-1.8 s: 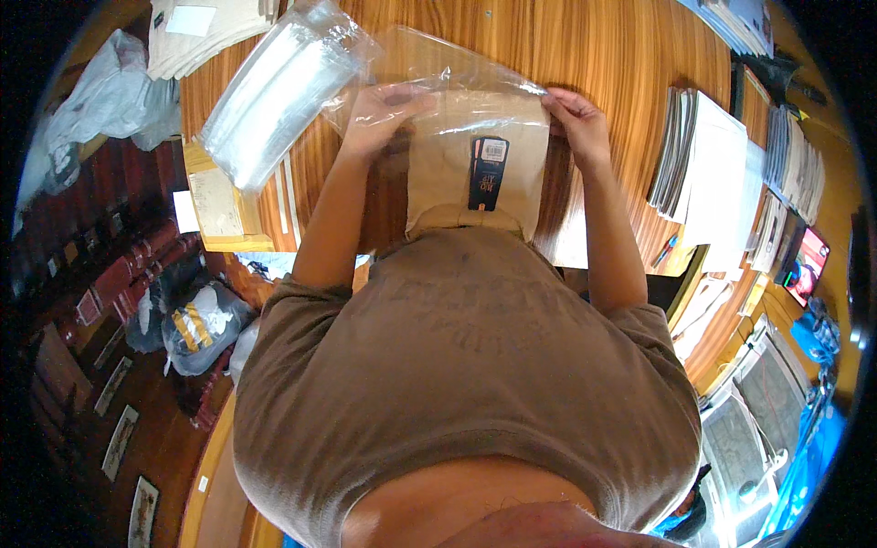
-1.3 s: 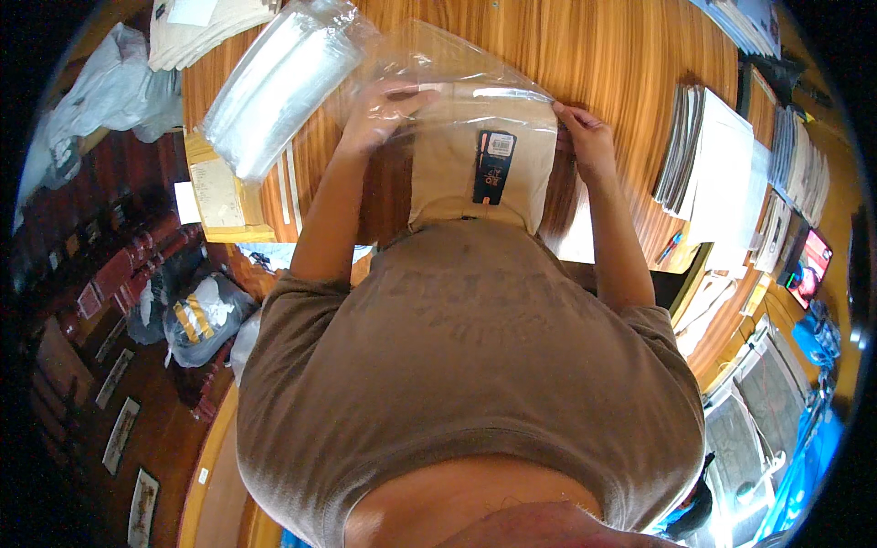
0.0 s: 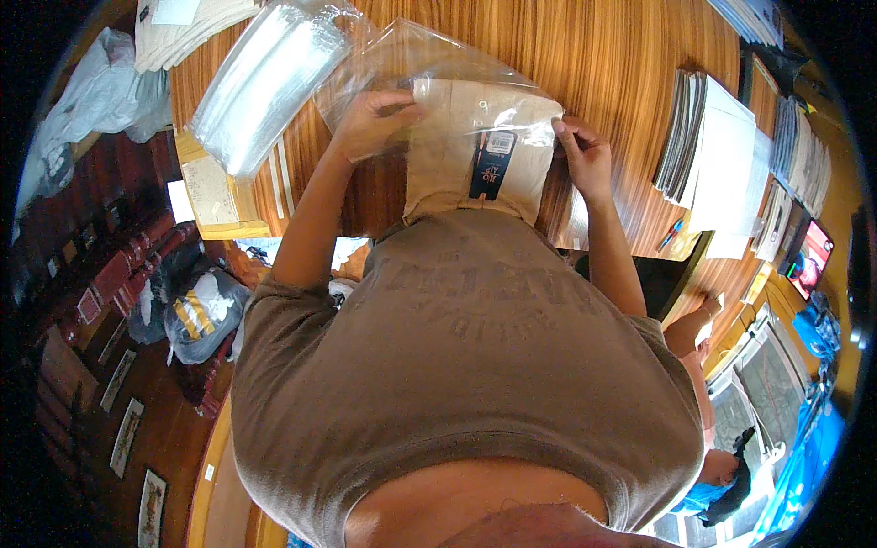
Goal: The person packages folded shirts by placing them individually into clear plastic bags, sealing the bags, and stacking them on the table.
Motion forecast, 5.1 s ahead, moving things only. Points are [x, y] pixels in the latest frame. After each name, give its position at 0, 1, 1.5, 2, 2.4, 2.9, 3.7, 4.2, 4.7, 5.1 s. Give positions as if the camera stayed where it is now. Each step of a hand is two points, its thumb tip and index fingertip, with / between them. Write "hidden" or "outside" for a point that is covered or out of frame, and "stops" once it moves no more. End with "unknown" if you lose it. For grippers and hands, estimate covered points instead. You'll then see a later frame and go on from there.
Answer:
folded cream shirt with tag: [481, 151] [481, 151] [481, 151] [481, 151] [481, 151] [481, 151] [481, 151] [470, 161] [462, 180] [460, 153]
clear plastic bag: [441, 90] [460, 93] [470, 105] [483, 101] [483, 99] [472, 130] [484, 132] [473, 149] [464, 160] [460, 126]
left hand: [418, 115]/[419, 109] [431, 120]/[426, 101] [430, 154]/[426, 134] [430, 137]/[430, 128] [424, 130]/[425, 121] [410, 180]/[416, 171] [404, 177]/[411, 170] [407, 232]/[412, 222] [409, 248]/[413, 240] [489, 185]/[490, 167]
right hand: [557, 125]/[554, 126] [565, 80]/[552, 89] [547, 147]/[561, 134] [538, 151]/[552, 146] [542, 134]/[552, 126] [537, 188]/[545, 179] [540, 192]/[544, 184] [529, 230]/[531, 223] [529, 239]/[528, 235] [565, 163]/[556, 163]

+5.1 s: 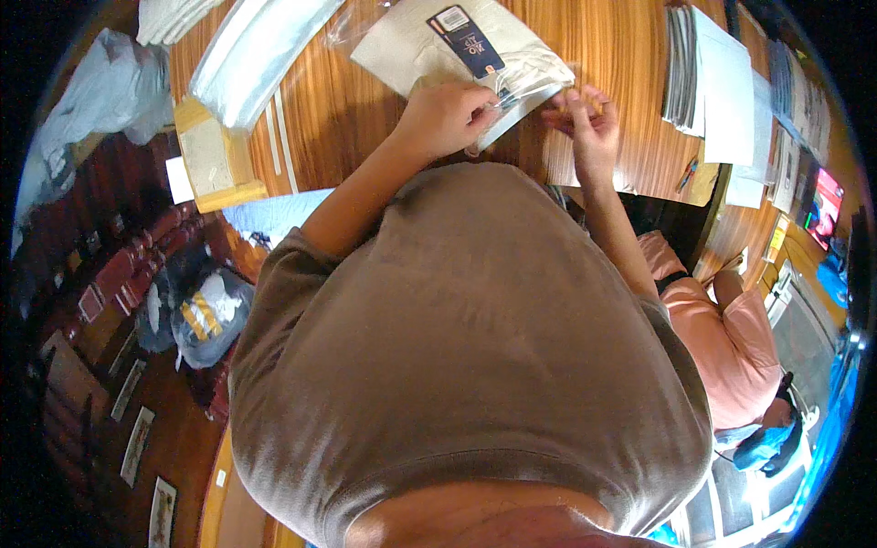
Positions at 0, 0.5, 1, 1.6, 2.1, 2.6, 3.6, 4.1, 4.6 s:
folded cream shirt with tag: [459, 58] [439, 48] [550, 107] [475, 65] [517, 29] [505, 28] [500, 24] [514, 37] [514, 40]
clear plastic bag: [459, 60] [446, 50] [567, 107] [482, 68] [502, 43] [493, 42] [494, 44] [508, 53] [513, 57]
left hand: [494, 115]/[494, 99] [509, 165]/[530, 133] [471, 82]/[485, 48] [524, 84]/[517, 42] [533, 74]/[558, 50] [552, 86]/[568, 68] [543, 82]/[578, 63] [551, 60]/[582, 51] [538, 88]/[568, 71]
right hand: [570, 90]/[561, 94] [489, 97]/[497, 83] [580, 142]/[593, 133] [533, 147]/[519, 155] [571, 113]/[573, 91] [578, 101]/[578, 88] [573, 137]/[564, 124] [534, 133]/[535, 114] [549, 159]/[554, 138]

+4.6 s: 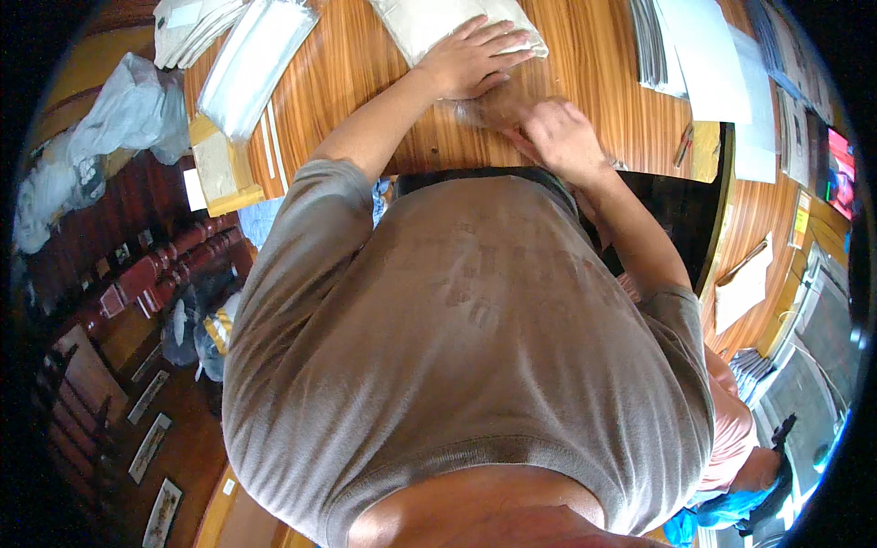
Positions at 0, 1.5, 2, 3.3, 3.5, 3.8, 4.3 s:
folded cream shirt with tag: [459, 27] [484, 68] [476, 70] stops
clear plastic bag: [469, 47] [500, 89] [491, 91] [489, 98] [489, 94] [481, 95] [473, 75]
left hand: [505, 76]/[530, 53] [476, 136]/[500, 100] [465, 128]/[476, 104] [414, 232]/[404, 215] [461, 158]/[475, 126] [447, 173]/[466, 151] [414, 82]/[427, 86]
right hand: [518, 138]/[519, 116] [460, 164]/[461, 157] [533, 185]/[537, 174] [531, 152]/[525, 109] [567, 150]/[553, 89] [563, 165]/[546, 127] [537, 61]/[535, 64]

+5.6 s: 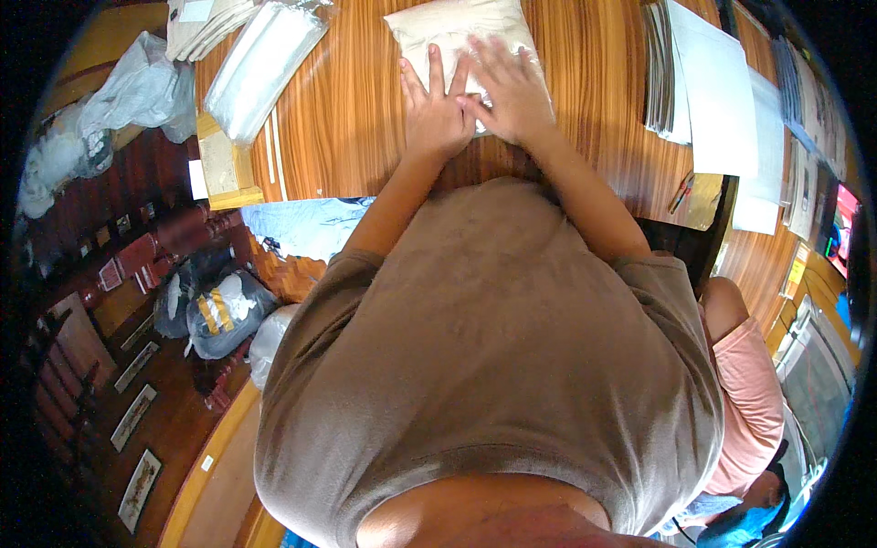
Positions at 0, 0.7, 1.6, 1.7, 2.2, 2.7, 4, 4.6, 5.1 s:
folded cream shirt with tag: [469, 63] [477, 84] [478, 88] [478, 88] [469, 96] [468, 109] [482, 111] [485, 109] [450, 84]
clear plastic bag: [469, 63] [478, 88] [483, 97] [483, 94] [473, 95] [470, 107] [484, 110] [488, 109] [456, 84]
left hand: [478, 97]/[467, 57] [483, 88]/[473, 51] [489, 96]/[479, 52] [488, 92]/[475, 47] [473, 138]/[418, 61] [467, 160]/[407, 95] [478, 106]/[481, 73] [460, 165]/[463, 116] [411, 118]/[401, 102]
right hand: [473, 85]/[486, 47] [477, 80]/[481, 42] [472, 86]/[485, 42] [471, 80]/[484, 36] [521, 39]/[542, 15] [520, 110]/[540, 117] [489, 111]/[506, 70] [506, 147]/[519, 90] [486, 147]/[488, 115]

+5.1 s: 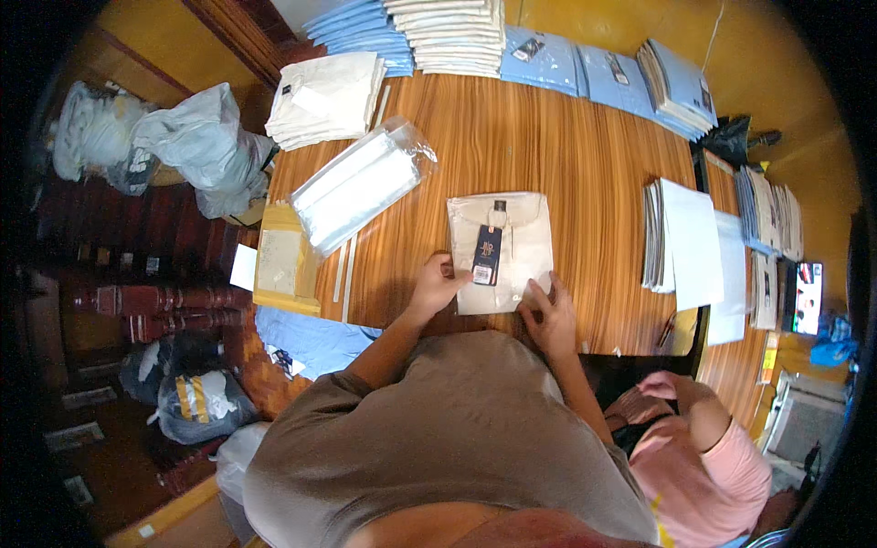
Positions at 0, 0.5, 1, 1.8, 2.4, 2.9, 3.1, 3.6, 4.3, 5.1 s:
folded cream shirt with tag: [500, 252] [496, 248] [491, 257] outside outside stops
clear plastic bag: [500, 252] [496, 248] [491, 257] outside outside stops
left hand: [468, 277]/[459, 261] [463, 272]/[457, 250] [463, 275]/[448, 249] outside [306, 4]/[325, 21] [326, 6]/[337, 15] [332, 4]/[343, 13] [317, 3]/[337, 15] [310, 4]/[339, 15] [303, 185]/[276, 179]
right hand: [526, 308]/[533, 282] [511, 311]/[524, 291] [522, 269]/[553, 244] outside outside outside outside [544, 3]/[532, 20] [512, 6]/[489, 13] [472, 165]/[472, 162]

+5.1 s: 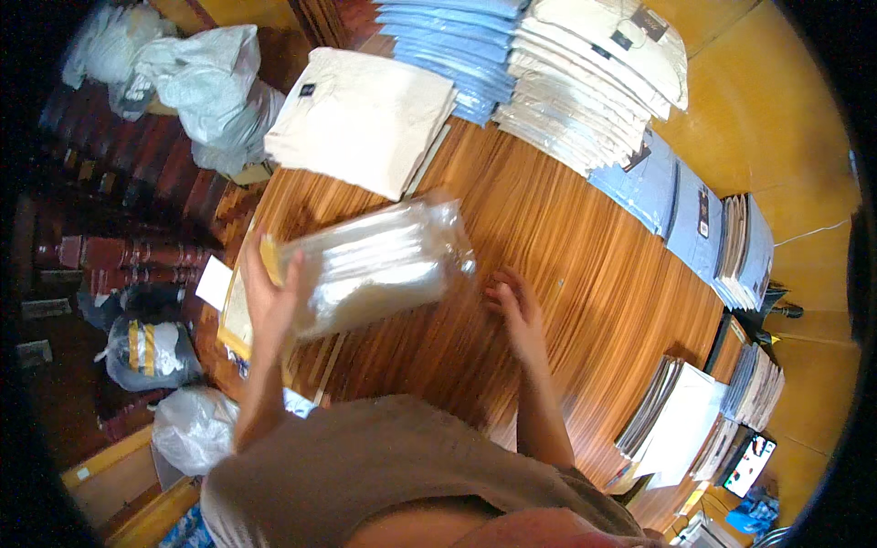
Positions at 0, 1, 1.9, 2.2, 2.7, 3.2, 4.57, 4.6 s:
stack of clear plastic bags: [373, 266] [309, 286] stops
folded cream shirt with tag: [359, 118] [369, 119] [473, 249] [488, 375] [486, 394] [483, 396] [506, 401] [506, 401]
left hand: [293, 246]/[260, 223] [307, 126]/[293, 112] [405, 242]/[428, 221] [447, 375]/[445, 354] [436, 389]/[436, 371] [431, 387]/[430, 369] [326, 315]/[340, 280] [324, 309]/[341, 278]
right hand: [510, 283]/[509, 269] [417, 117]/[429, 120] [506, 289]/[520, 268] [528, 396]/[536, 382] [483, 440]/[485, 425] [544, 394]/[560, 378] [415, 288]/[420, 268] [407, 281]/[413, 262]

